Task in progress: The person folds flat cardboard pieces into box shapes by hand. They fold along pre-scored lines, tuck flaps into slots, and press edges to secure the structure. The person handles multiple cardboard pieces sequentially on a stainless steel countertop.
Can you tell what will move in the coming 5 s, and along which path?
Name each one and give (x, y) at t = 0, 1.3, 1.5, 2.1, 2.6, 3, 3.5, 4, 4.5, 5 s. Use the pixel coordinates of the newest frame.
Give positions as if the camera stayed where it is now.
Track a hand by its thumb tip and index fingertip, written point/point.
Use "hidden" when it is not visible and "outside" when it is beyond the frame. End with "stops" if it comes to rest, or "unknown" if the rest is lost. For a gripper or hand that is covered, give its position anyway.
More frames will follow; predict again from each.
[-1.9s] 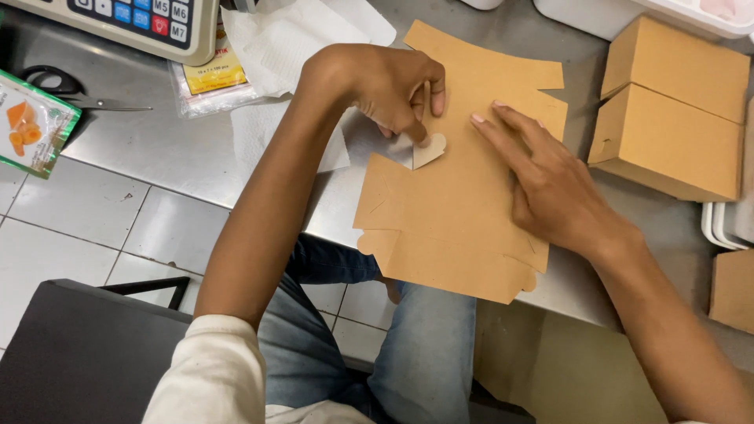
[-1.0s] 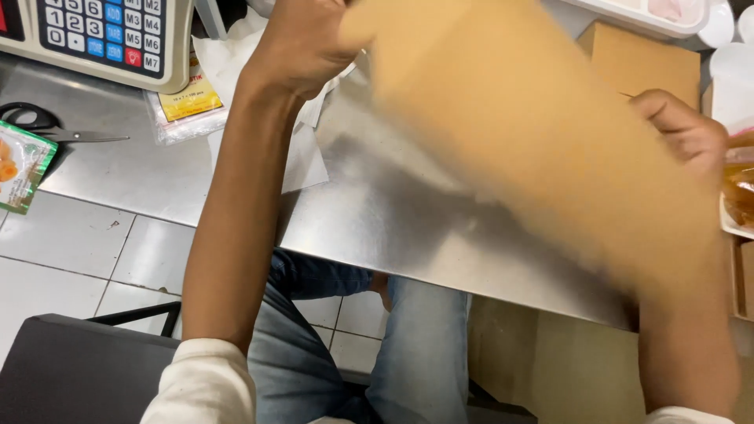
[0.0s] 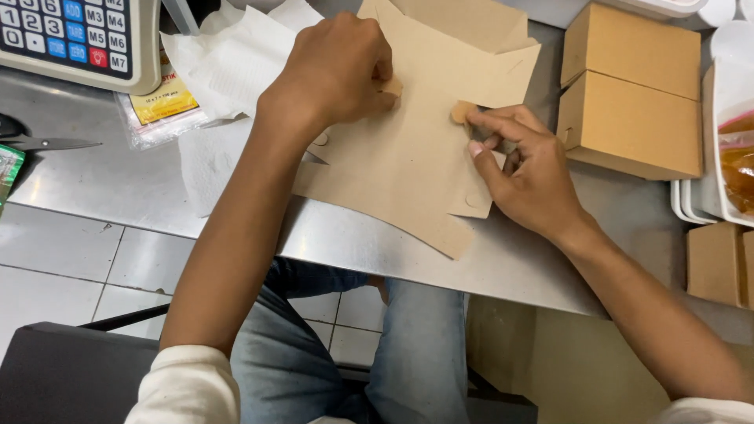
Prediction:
brown cardboard box blank: (424, 118) (423, 119) (429, 122) (432, 126) (430, 131) stops
left hand: (380, 100)/(373, 93) (478, 143)/(446, 113) (458, 171)/(449, 104) (427, 175)/(446, 105) stops
right hand: (474, 146)/(466, 114) (499, 156)/(489, 119) (480, 166)/(466, 128) (463, 151)/(470, 156) (447, 169)/(455, 174) (437, 187)/(446, 191) (427, 224)/(439, 220) (465, 152)/(475, 157) (449, 170)/(456, 174) (433, 194)/(444, 197)

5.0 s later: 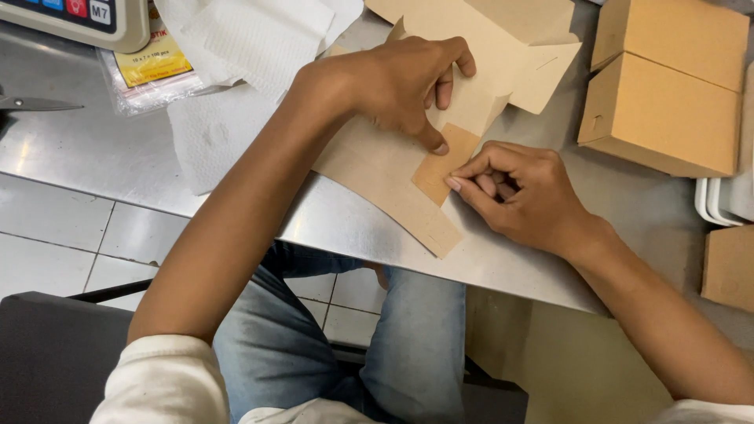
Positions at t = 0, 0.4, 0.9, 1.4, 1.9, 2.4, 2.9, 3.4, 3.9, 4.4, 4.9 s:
right hand: (450, 181)/(461, 185) (437, 206)/(453, 209) (484, 137)/(492, 144) (476, 143)/(484, 149) (458, 169)/(463, 173) (447, 190)/(455, 191) (440, 203)/(447, 202) (490, 135)/(506, 137) (468, 148)/(496, 150) (447, 179)/(484, 169) (439, 202)/(471, 179)

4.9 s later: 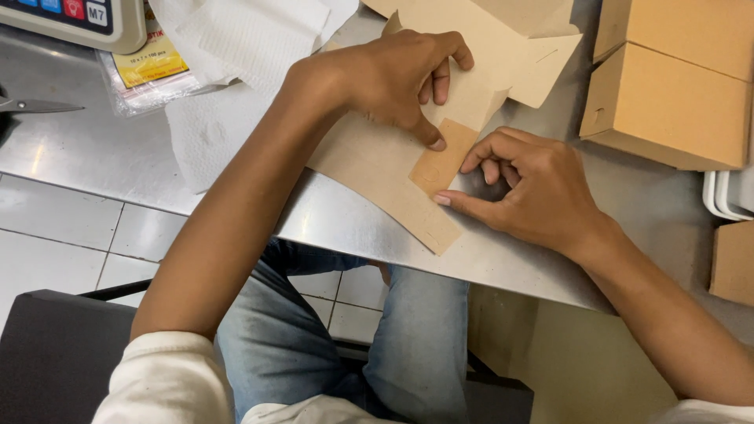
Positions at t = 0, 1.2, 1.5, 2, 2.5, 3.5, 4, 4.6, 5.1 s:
brown cardboard box blank: (448, 111) (448, 109) (447, 110) (448, 110) (449, 110) (428, 100) (443, 93) (459, 97) (462, 97)
left hand: (437, 154)/(465, 73) (437, 154)/(465, 71) (437, 153)/(465, 73) (437, 155)/(463, 75) (437, 155)/(464, 74) (322, 72)/(347, 56) (354, 115)/(355, 88) (369, 178)/(390, 102) (402, 185)/(417, 106)
right hand: (438, 198)/(470, 175) (464, 151)/(487, 159) (474, 139)/(499, 152) (451, 168)/(480, 173) (449, 176)/(487, 185) (477, 131)/(504, 155) (461, 166)/(452, 157) (488, 130)/(492, 136) (487, 131)/(493, 141)

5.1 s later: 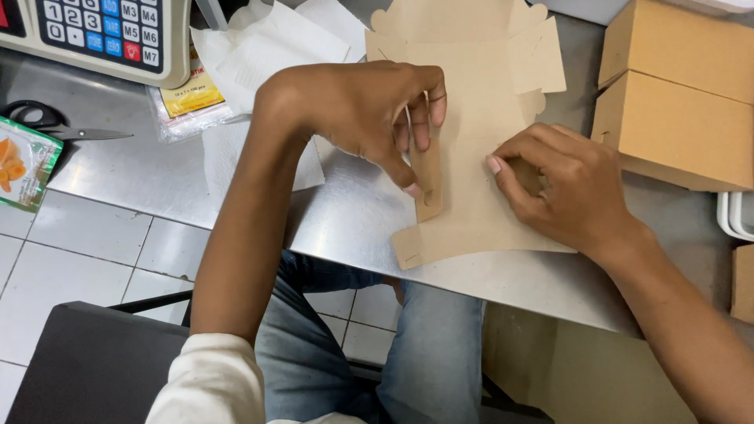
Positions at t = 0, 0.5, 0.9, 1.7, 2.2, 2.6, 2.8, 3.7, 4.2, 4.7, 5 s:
left hand: (412, 205)/(427, 132) (417, 200)/(433, 149) (414, 221)/(437, 146) (410, 189)/(422, 128) (412, 162)/(416, 116) (412, 146)/(413, 116) (412, 139)/(413, 113) (418, 167)/(414, 112) (415, 213)/(423, 110) (412, 205)/(423, 109) (410, 196)/(422, 106)
right hand: (493, 154)/(500, 164) (456, 198)/(454, 167) (472, 195)/(435, 187) stops

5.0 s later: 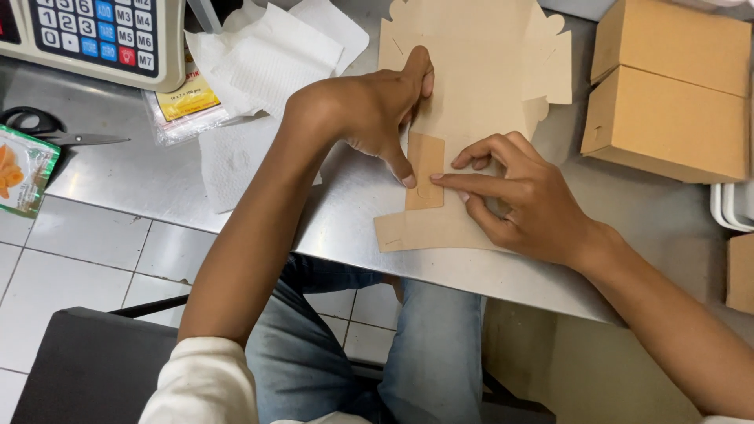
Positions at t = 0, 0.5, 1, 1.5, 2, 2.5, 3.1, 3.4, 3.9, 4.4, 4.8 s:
brown cardboard box blank: (471, 122) (482, 121) (485, 116) (490, 128) (560, 185) (520, 305) (468, 243) (469, 242) (433, 240) (420, 232) (421, 229)
left hand: (407, 194)/(417, 104) (411, 172)/(418, 98) (427, 123)/(417, 93) (401, 136)/(458, 136) (425, 218)/(451, 204) (470, 212)/(464, 187) (425, 164)/(407, 159) (478, 194)/(494, 130) (523, 246)/(537, 213) (489, 231)/(499, 205) (487, 216)/(496, 205)
right hand: (467, 189)/(435, 181) (532, 165)/(486, 155) (532, 167)/(488, 156) (570, 186)/(554, 188) (666, 207)/(682, 210) (698, 269)/(682, 247) (587, 242)/(581, 228) (563, 232)/(574, 227) (535, 248)/(531, 220) (509, 249)/(529, 231) (525, 200)/(548, 204)

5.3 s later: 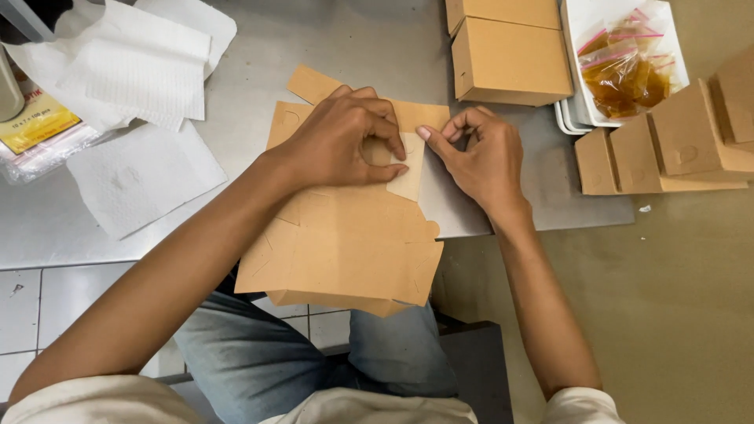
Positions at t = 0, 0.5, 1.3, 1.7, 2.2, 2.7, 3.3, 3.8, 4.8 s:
brown cardboard box blank: (345, 198) (347, 197) (354, 193) (353, 191) (353, 196) (390, 214) (388, 224) (383, 215) (389, 206)
left hand: (394, 170)/(399, 159) (393, 171)/(398, 159) (403, 163)/(401, 155) (403, 166)/(402, 153) (299, 79)/(296, 89) (315, 200)/(302, 156) (340, 210)/(330, 162) (345, 232)/(331, 168) (329, 160)/(311, 134)
right hand: (424, 133)/(447, 141) (417, 195)/(433, 173) (416, 160)/(435, 142) (418, 123)/(437, 133) (427, 143)/(399, 145) (398, 180)/(412, 163) (352, 199)/(406, 162) (363, 194)/(406, 155) (362, 183)/(408, 153)

